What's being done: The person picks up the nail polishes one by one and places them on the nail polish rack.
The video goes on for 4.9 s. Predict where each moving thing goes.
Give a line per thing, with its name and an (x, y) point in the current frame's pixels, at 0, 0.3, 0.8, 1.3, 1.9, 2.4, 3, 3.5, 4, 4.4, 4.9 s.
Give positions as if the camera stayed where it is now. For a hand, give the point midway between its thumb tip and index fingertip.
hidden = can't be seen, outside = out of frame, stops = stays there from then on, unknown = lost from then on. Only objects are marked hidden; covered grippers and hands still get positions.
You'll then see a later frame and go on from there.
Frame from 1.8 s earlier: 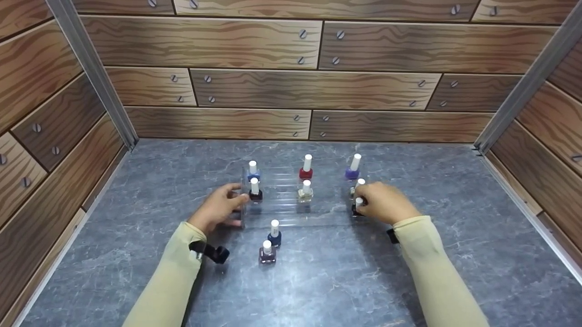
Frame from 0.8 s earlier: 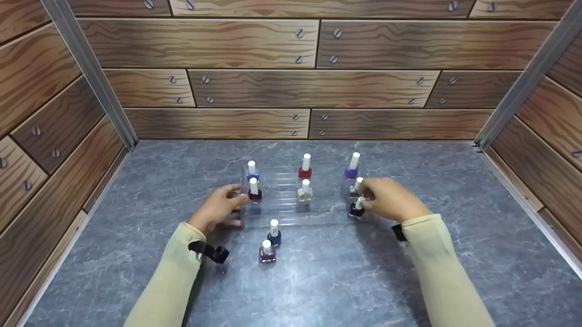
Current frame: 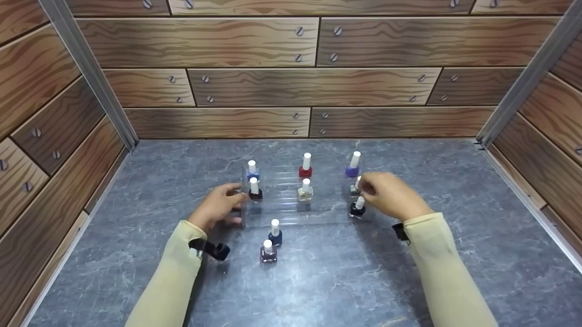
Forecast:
right hand: (366, 197) (366, 194) (365, 195) (366, 195) (362, 194) (356, 198) (352, 203) (317, 221) (283, 232) (278, 235) (283, 238)

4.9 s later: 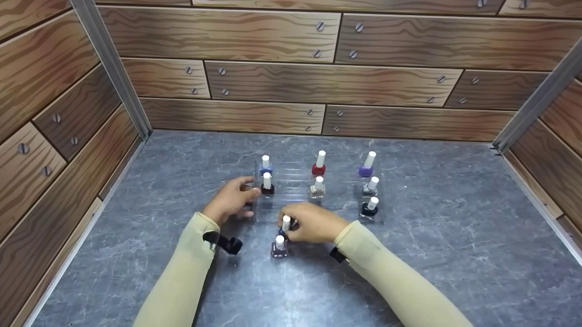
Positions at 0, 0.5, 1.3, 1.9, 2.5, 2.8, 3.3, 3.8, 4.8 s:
navy blue nail polish bottle: (286, 228) (282, 228) (293, 229) (293, 230) (293, 230) (293, 230) (293, 230) (293, 230) (298, 221)
right hand: (294, 235) (291, 235) (302, 236) (303, 237) (303, 236) (303, 237) (303, 236) (303, 237) (306, 228)

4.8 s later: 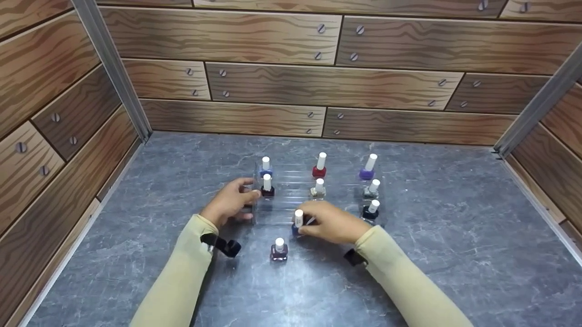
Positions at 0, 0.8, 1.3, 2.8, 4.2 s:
navy blue nail polish bottle: (298, 223) (328, 183) (333, 180) (325, 197) (319, 208)
right hand: (306, 231) (333, 192) (336, 186) (331, 202) (334, 204)

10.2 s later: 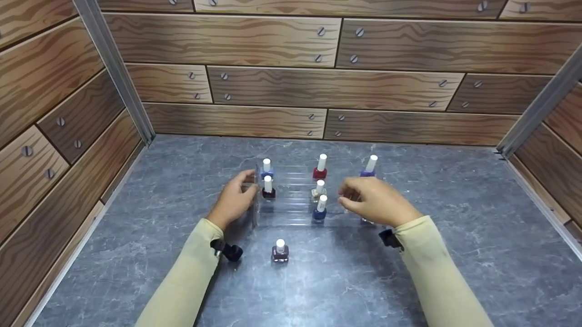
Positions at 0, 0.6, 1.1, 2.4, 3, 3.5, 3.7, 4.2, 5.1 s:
right hand: (345, 204) (333, 206) (320, 208) (285, 254) stops

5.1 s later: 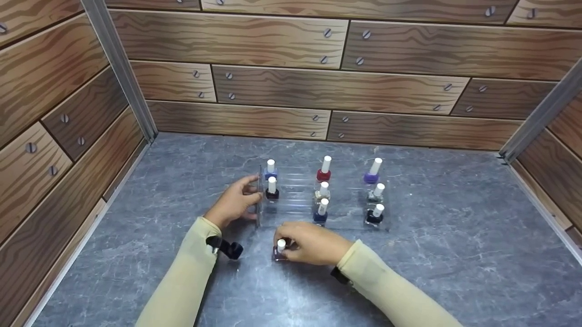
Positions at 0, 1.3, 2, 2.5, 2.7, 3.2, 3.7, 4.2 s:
dark plum nail polish bottle: (280, 251) (282, 228) (314, 194) (316, 194) (317, 193) (318, 193) (313, 195) (292, 202)
right hand: (289, 251) (293, 227) (320, 194) (325, 193) (326, 192) (326, 192) (322, 194) (300, 204)

